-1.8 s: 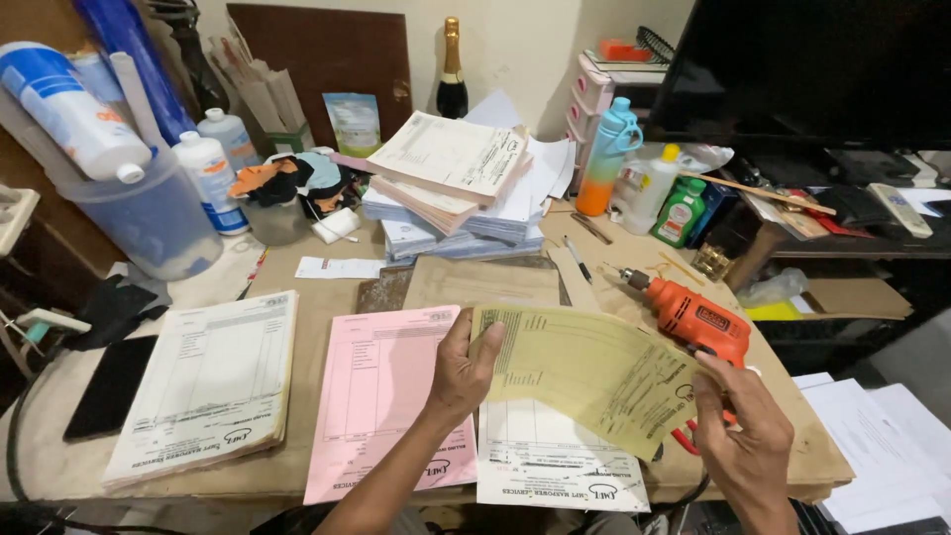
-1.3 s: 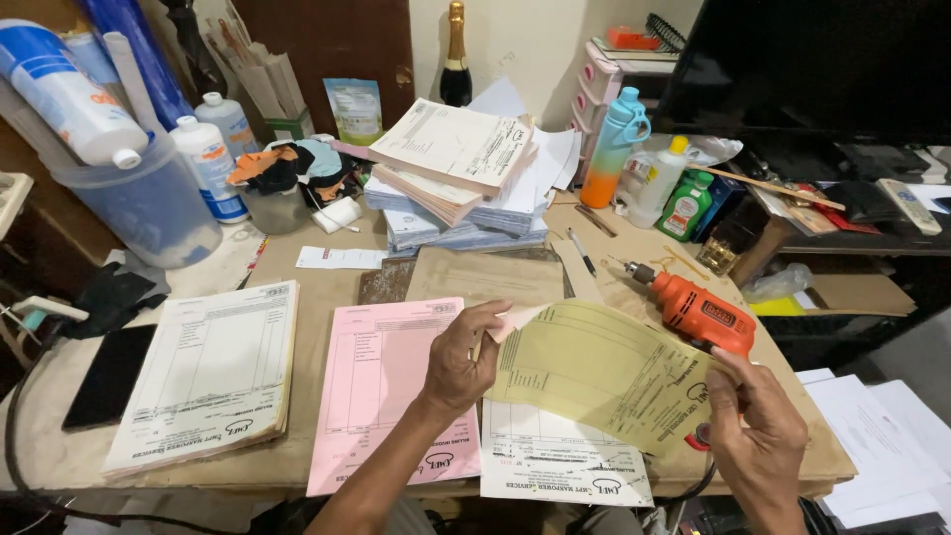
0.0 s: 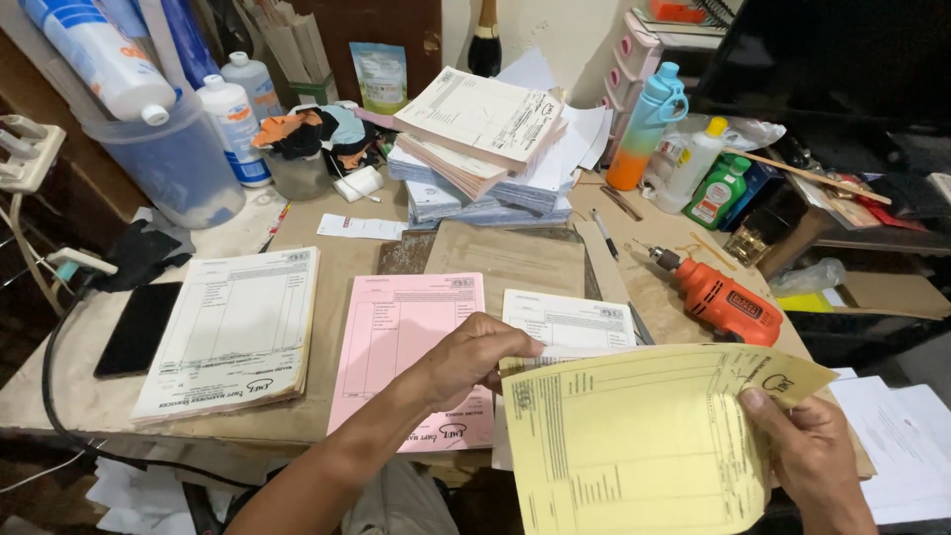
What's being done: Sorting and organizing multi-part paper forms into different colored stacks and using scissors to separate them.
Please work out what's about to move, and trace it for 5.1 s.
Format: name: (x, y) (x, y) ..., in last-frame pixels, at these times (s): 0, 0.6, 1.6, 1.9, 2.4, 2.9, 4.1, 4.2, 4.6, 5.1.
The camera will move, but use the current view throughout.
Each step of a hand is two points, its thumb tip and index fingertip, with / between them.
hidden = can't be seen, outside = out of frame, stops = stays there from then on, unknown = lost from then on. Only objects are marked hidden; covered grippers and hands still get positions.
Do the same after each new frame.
yellow-topped bundle of multi-part forms: (646, 438) (641, 434) (638, 428) (637, 427) (610, 411) (577, 405) (598, 403) (607, 405) (613, 406) (615, 411)
left hand: (541, 348)/(509, 373) (584, 408)/(556, 340) (575, 437)/(576, 394) (568, 421)/(530, 342) (526, 407)/(466, 350) (500, 421)/(484, 366) (542, 425)/(483, 341) (539, 424)/(490, 338) (539, 418)/(499, 334) (535, 410)/(502, 343)
right hand: (747, 395)/(733, 377) (719, 411)/(699, 396) (705, 412)/(695, 401) (697, 413)/(688, 404) (693, 393)/(686, 389) (634, 378)/(673, 347) (743, 404)/(738, 409) (808, 397)/(801, 397) (844, 389)/(822, 422) (578, 469)/(578, 433)

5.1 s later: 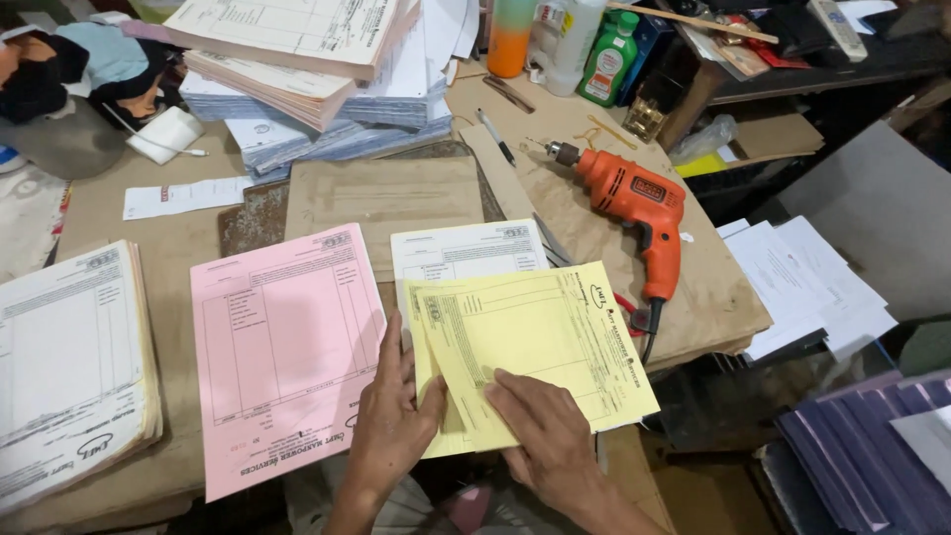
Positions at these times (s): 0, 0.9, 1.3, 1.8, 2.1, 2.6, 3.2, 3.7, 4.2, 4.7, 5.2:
yellow-topped bundle of multi-part forms: (528, 354) (524, 361) (519, 361) (525, 345) (545, 271) (521, 288) (477, 319) (574, 180) (472, 324) (483, 322) (490, 326)
left hand: (441, 378)/(390, 309) (420, 354)/(394, 308) (441, 367)/(386, 311) (448, 357)/(409, 298) (419, 313)/(405, 275) (418, 295)/(421, 280) (397, 292)/(385, 272) (450, 58)/(461, 25) (472, 225)/(476, 229) (488, 229)/(492, 225) (492, 237)/(496, 230)
right hand: (501, 423)/(492, 391) (463, 465)/(465, 391) (635, 382)/(631, 416) (610, 367)/(607, 367) (637, 318)/(635, 312) (614, 300)/(607, 318) (552, 305)/(560, 297) (654, 262)/(652, 257) (479, 408)/(470, 457) (500, 400)/(490, 453) (506, 407)/(495, 457)

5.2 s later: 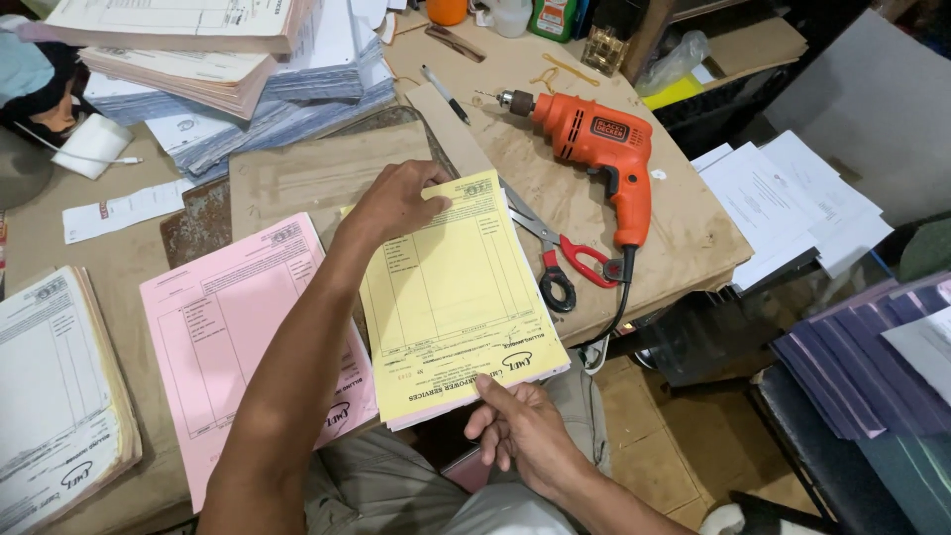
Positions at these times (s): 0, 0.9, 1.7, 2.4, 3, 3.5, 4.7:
yellow-topped bundle of multi-part forms: (453, 297) (464, 295) (457, 293) (447, 294) (523, 263) (450, 245) (461, 293)
left hand: (445, 202)/(449, 194) (390, 194)/(399, 197) (284, 276)/(301, 249) (395, 362)/(393, 363) (382, 256)/(349, 187) (324, 247)/(315, 200) (407, 183)/(411, 151)
right hand: (477, 377)/(470, 428) (496, 380)/(490, 424) (488, 375)/(484, 426) (491, 365)/(503, 345) (608, 280)/(611, 267) (549, 260)/(552, 254) (534, 338)/(531, 313)

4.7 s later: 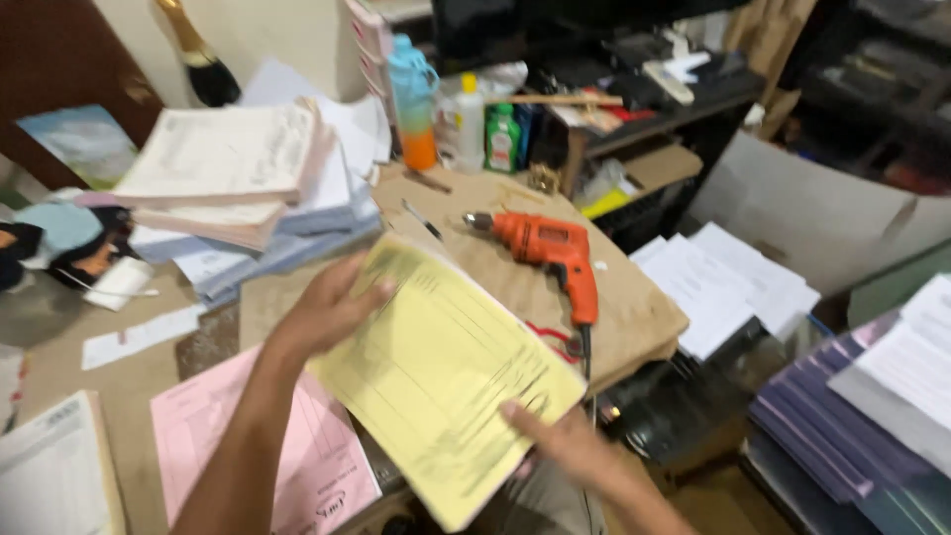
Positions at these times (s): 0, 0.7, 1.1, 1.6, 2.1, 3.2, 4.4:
yellow-topped bundle of multi-part forms: (443, 374) (447, 400) (440, 392) (440, 392) (446, 399) (444, 396) (450, 391)
scissors with red and black handles: (547, 334) (547, 334) (547, 334) (533, 311) (625, 499) outside (624, 519)
left hand: (392, 286)/(395, 262) (424, 325)/(438, 303) (501, 509)/(496, 515) (529, 490)/(528, 478) (515, 453)/(517, 447) (527, 439)/(530, 452) (582, 508)/(559, 534)
right hand: (507, 405)/(505, 386) (480, 437)/(478, 433) (582, 399)/(570, 433) (555, 346)/(537, 318) outside outside outside

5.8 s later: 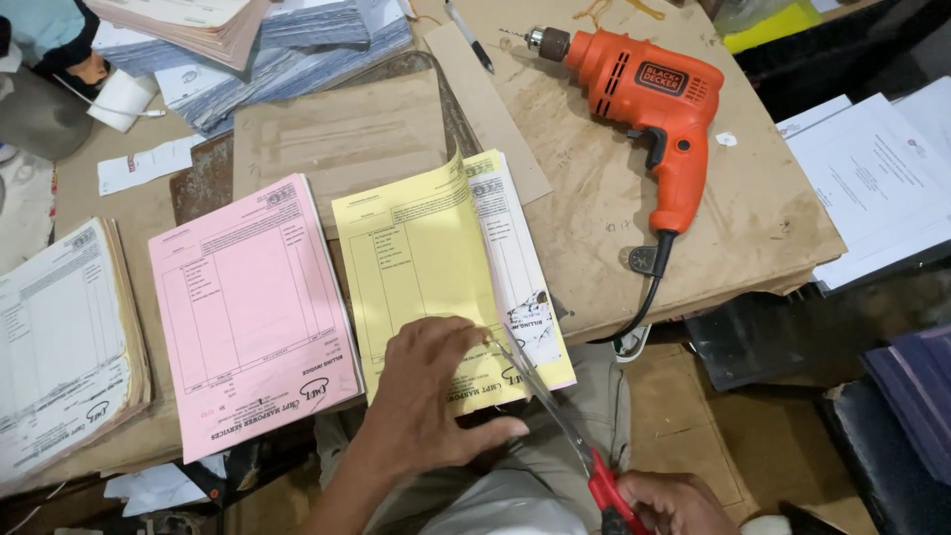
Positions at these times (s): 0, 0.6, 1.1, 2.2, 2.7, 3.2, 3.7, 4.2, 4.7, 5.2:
scissors with red and black handles: (587, 453) (625, 476) (631, 500) (626, 498) (615, 497) (604, 475) (603, 475) (602, 476) (591, 449) (602, 459)
left hand: (523, 430)/(486, 335) (538, 417)/(511, 337) (541, 409)/(507, 343) (542, 406)/(506, 342) (544, 397)/(505, 342) (539, 396)/(505, 342) (539, 396)/(504, 340) (510, 406)/(506, 339) (493, 401)/(506, 340) (494, 402)/(505, 340)
right hand: outside/(612, 527) outside/(625, 534) outside outside outside outside outside outside (601, 511)/(602, 529) (618, 526)/(603, 534)

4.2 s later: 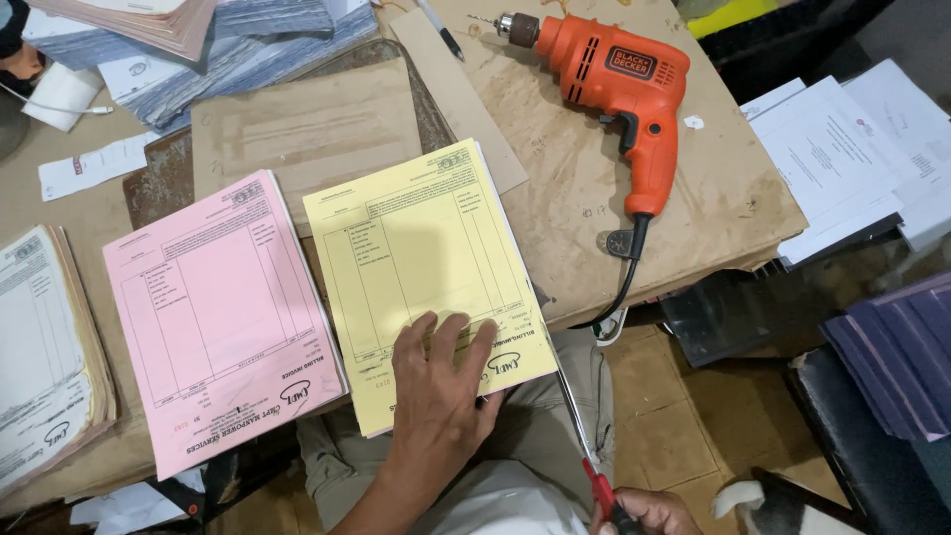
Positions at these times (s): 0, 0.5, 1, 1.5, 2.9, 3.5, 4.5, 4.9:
scissors with red and black handles: (590, 458) (578, 432) (589, 441) (592, 457) (585, 443) (583, 449) (593, 460) (586, 440)
left hand: (497, 395)/(490, 329) (479, 392)/(490, 330) (480, 393)/(489, 330) (488, 393)/(487, 331) (492, 396)/(484, 342) (494, 393)/(485, 341) (482, 397)/(479, 352) (485, 395)/(479, 357)
right hand: (593, 524)/outside (591, 492)/(592, 509) (607, 505)/(593, 513) (609, 518)/(594, 524) (604, 507)/(591, 517) (589, 516)/(584, 522) (634, 530)/(599, 524) (593, 501)/(589, 509)

